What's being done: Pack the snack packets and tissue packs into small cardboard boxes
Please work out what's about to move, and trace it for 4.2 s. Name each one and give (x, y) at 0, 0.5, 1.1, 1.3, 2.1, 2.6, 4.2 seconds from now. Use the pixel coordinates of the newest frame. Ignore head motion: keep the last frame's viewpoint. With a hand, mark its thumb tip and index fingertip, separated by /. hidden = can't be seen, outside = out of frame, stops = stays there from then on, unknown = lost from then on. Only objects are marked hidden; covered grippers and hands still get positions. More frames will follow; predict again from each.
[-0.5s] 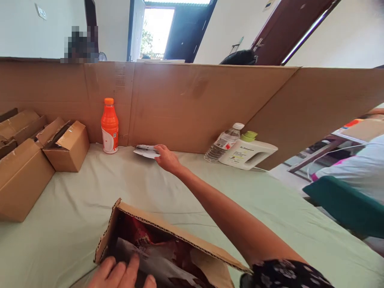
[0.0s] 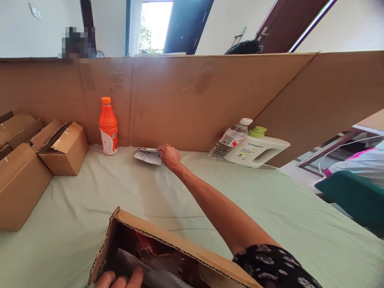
small cardboard box: hidden (165, 287) outside outside outside outside (165, 276)
white Meal packet with maroon diamonds: hidden (157, 274) (158, 274) (159, 273) (127, 256) stops
white Meal packet with maroon diamonds: (150, 152) (203, 211) (226, 226) hidden (170, 283) outside outside
white Meal packet with maroon diamonds: (146, 158) (146, 158) (146, 158) (146, 158) (146, 158) (146, 158) (149, 169)
right hand: (161, 150)/(157, 152) (223, 202)/(214, 204) (246, 235)/(265, 261) outside outside outside (154, 180)/(153, 184)

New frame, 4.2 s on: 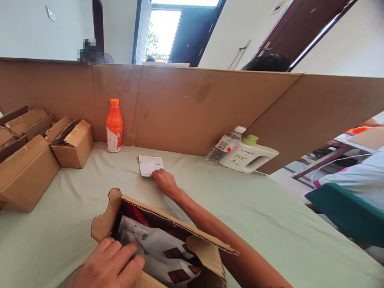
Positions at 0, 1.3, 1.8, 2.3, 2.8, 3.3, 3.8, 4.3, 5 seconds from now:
small cardboard box: (162, 246) outside outside outside outside outside outside outside (164, 282)
white Meal packet with maroon diamonds: (161, 262) outside stops
white Meal packet with maroon diamonds: (151, 166) (238, 243) (193, 241) (201, 245) (177, 240) (172, 234) (175, 239) (165, 235) (188, 213)
left hand: (124, 262)/(140, 260) outside outside outside outside outside outside outside outside/(139, 276)
right hand: (155, 177)/(153, 180) (276, 242)/(257, 232) (218, 236)/(211, 234) (226, 239)/(216, 235) (203, 243)/(196, 240) (200, 238)/(195, 235) (205, 242)/(198, 235) (195, 242)/(193, 235) (213, 226)/(207, 223)

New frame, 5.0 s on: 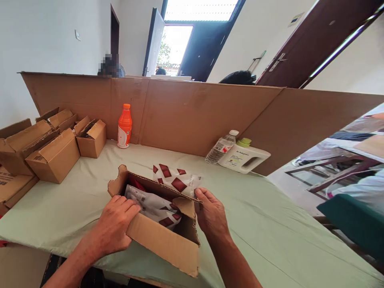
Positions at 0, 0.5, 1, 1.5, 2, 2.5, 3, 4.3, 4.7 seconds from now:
white Meal packet with maroon diamonds: (176, 179) (177, 179) (177, 181) (181, 165) (185, 166) (197, 200) (182, 201) (149, 199) (145, 198)
left hand: (127, 230)/(141, 215) (126, 228)/(141, 214) (125, 231)/(140, 216) (131, 228)/(140, 214) (125, 223)/(145, 201) (128, 217)/(144, 202) (127, 213)/(141, 187) (125, 214)/(140, 208) (125, 216)/(142, 209)
right hand: (194, 188)/(192, 192) (192, 189)/(190, 193) (191, 190)/(189, 195) (199, 164)/(200, 165) (208, 165)/(211, 169) (228, 199)/(227, 200) (213, 206)/(213, 207) (165, 215)/(163, 217) (155, 206)/(158, 210)

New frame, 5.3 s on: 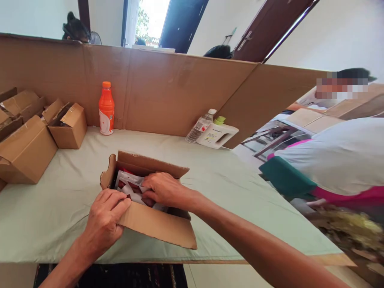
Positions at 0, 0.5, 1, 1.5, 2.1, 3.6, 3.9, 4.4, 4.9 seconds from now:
small cardboard box: (148, 203) (150, 199) (150, 203) (150, 193) (157, 186) (101, 174) (62, 162) (48, 152) (50, 155)
white Meal packet with maroon diamonds: (133, 187) (135, 187) (132, 189) (145, 188) (145, 188) hidden hidden hidden hidden
left hand: (117, 207)/(133, 201) (117, 207)/(133, 201) (115, 210)/(133, 203) (111, 206)/(101, 181) (122, 185)/(116, 164) (92, 198)/(91, 183) (63, 177)/(55, 166) (54, 170)/(42, 160) (73, 197)/(72, 190)
right hand: (149, 194)/(154, 201) (146, 190)/(144, 187) (144, 191)/(142, 188) (163, 186)/(155, 183) (183, 178)/(171, 177) (128, 163)/(121, 154) (88, 151)/(85, 136) (74, 178)/(73, 167) (75, 240)/(70, 218)

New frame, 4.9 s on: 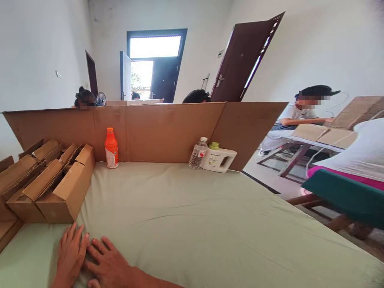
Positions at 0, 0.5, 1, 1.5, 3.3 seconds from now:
left hand: (84, 236)/(83, 228) (89, 257)/(87, 238) (92, 259)/(89, 241) (92, 262)/(91, 244) (104, 205)/(103, 201)
right hand: outside/(80, 261) outside (192, 230)/(191, 219) (274, 252)/(280, 252) unknown

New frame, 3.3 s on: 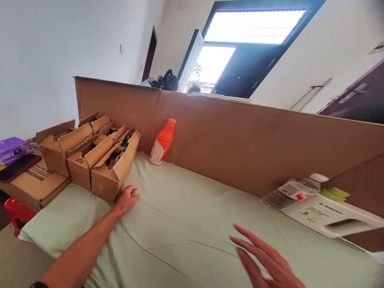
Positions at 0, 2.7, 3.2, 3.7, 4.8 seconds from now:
left hand: (144, 193)/(141, 188) (135, 184)/(128, 173) (137, 185)/(130, 174) (135, 189)/(130, 179) unknown

